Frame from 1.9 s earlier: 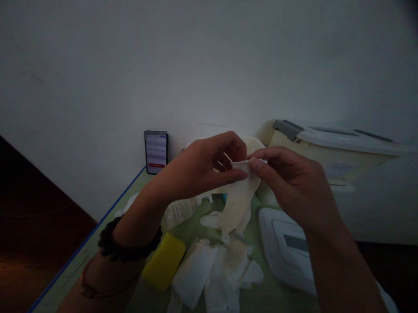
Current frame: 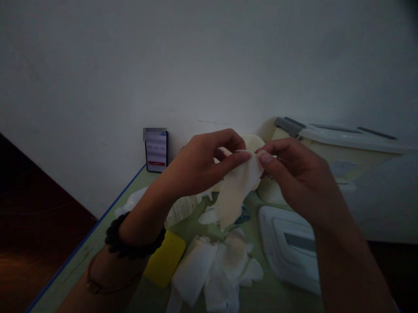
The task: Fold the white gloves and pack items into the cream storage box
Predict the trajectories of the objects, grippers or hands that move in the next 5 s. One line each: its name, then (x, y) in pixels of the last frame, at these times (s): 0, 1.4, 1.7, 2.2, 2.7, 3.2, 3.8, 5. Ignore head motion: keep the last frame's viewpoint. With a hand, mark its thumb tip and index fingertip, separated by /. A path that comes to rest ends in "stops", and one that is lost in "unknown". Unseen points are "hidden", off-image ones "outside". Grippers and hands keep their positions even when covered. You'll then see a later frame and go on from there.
white latex glove: (237, 186) (236, 186) (238, 188) (243, 192) (239, 188) (241, 188) (243, 192) (255, 174)
left hand: (251, 156)/(243, 161) (255, 154)/(243, 158) (256, 158)/(245, 159) (256, 163)/(245, 162) (255, 160)/(251, 156) (260, 158)/(251, 152) (263, 169)/(259, 157) (256, 192)/(252, 180)
right hand: (258, 158)/(260, 159) (252, 162)/(257, 167) (253, 161)/(260, 172) (258, 161)/(269, 166) (253, 163)/(252, 160) (257, 161)/(255, 158) (265, 160)/(269, 154) (296, 137)/(303, 138)

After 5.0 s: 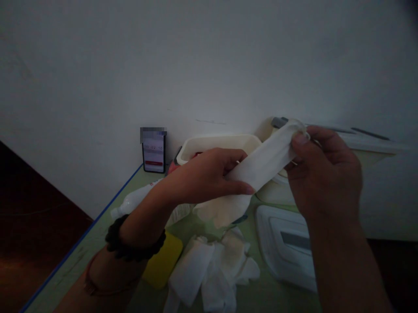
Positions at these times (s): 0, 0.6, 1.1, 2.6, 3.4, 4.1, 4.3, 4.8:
white latex glove: (251, 174) (253, 186) (243, 180) (233, 202) (231, 199) (226, 201) (228, 200) (230, 198)
left hand: (253, 191)/(249, 179) (241, 218)/(242, 203) (214, 212)/(214, 210) (238, 183)/(236, 178) (234, 174)/(231, 168) (230, 175)/(224, 170) (230, 176)/(223, 171) (230, 168)/(229, 161)
right hand: (291, 137)/(298, 138) (300, 134)/(312, 134) (305, 134)/(317, 134) (239, 180)/(240, 175) (243, 178)/(250, 172) (243, 185)/(247, 185) (246, 178)/(245, 178) (247, 177)/(249, 167)

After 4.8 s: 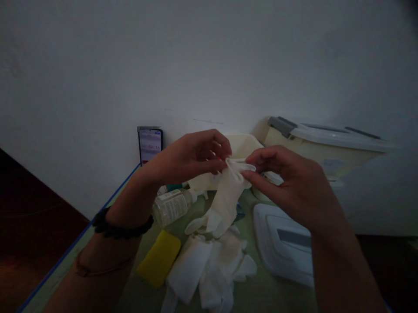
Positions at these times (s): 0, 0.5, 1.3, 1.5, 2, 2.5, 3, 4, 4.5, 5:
white latex glove: (227, 195) (226, 204) (241, 197) (236, 194) (238, 199) (237, 201) (235, 199) (232, 195) stops
left hand: (227, 166)/(226, 158) (236, 189)/(242, 168) (238, 175)/(230, 161) (234, 168)/(226, 161) (230, 182)/(221, 177) (229, 185)/(220, 176) (232, 178)/(218, 175) (233, 168)/(239, 165) (240, 175)/(238, 175) (239, 176)/(238, 177)
right hand: (244, 174)/(246, 165) (236, 170)/(249, 173) (262, 167)/(268, 168) (267, 172)/(270, 175) (264, 192)/(280, 203) (261, 201)/(270, 190) (262, 187)/(276, 195) (262, 175)/(257, 171) (256, 177)/(249, 174) (250, 176)/(247, 178)

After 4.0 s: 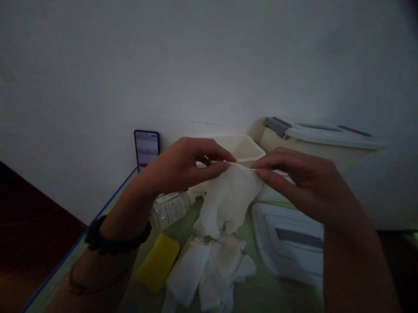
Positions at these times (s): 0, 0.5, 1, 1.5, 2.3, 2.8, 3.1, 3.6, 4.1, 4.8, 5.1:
white latex glove: (228, 197) (228, 198) (228, 198) (226, 193) (227, 196) (235, 201) (234, 198) (224, 214) (222, 219) (236, 219) (234, 222)
left hand: (229, 169)/(235, 166) (236, 176)/(234, 176) (234, 177)/(234, 179) (238, 166)/(223, 172) (240, 169)/(236, 172) (246, 187)/(246, 171) (255, 193)/(251, 183) (220, 245)/(216, 226) (202, 243)/(197, 227) (206, 236)/(201, 234) (203, 230)/(198, 230)
right hand: (257, 175)/(253, 172) (251, 177)/(245, 175) (245, 176)/(243, 179) (244, 169)/(243, 171) (236, 170)/(241, 167) (254, 166)/(255, 162) (266, 154)/(266, 152) (251, 185)/(251, 185) (261, 191)/(261, 189) (286, 188)/(288, 187) (284, 189)/(285, 188)

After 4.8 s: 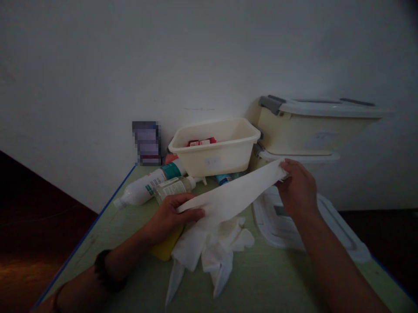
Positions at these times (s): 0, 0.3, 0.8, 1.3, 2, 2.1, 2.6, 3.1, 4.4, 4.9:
white latex glove: (232, 197) (230, 199) (221, 197) (224, 206) (217, 199) (216, 196) (214, 197) (223, 197) (223, 198) (205, 210)
left hand: (204, 212)/(201, 212) (201, 207)/(197, 208) (194, 205)/(188, 208) (208, 218)/(191, 206) (204, 212)/(202, 196) (202, 208)/(199, 190) (201, 204)/(204, 190) (202, 205)/(207, 202) stops
right hand: (280, 165)/(282, 164) (279, 167)/(280, 165) (268, 168)/(269, 169) (260, 171)/(262, 171) (254, 174)/(255, 174) (254, 174)/(255, 175) (241, 177)/(242, 176) (259, 170)/(260, 169) (259, 169)/(267, 170) (216, 211)/(215, 203)

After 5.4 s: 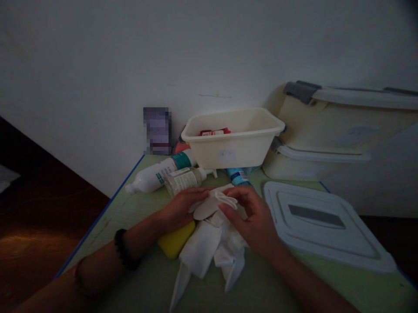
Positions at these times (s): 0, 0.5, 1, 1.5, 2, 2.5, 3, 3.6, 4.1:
white latex glove: (213, 204) (218, 203) (221, 199) (238, 198) (229, 204) (229, 204) (229, 196) (229, 202) (227, 197)
left hand: (214, 194)/(220, 194) (212, 204)/(222, 192) (207, 203)/(216, 190) (209, 191)/(221, 195) (215, 215)/(228, 205) (222, 225)/(228, 220) (220, 204)/(224, 205) (222, 214)/(225, 216) (219, 204)/(222, 207)
right hand: (220, 208)/(224, 200) (239, 187)/(236, 178) (240, 186)/(232, 181) (252, 183)/(249, 176) (237, 188)/(234, 183) (237, 185)/(236, 180) (243, 180)/(242, 175) (240, 184)/(239, 177) (238, 188)/(231, 182)

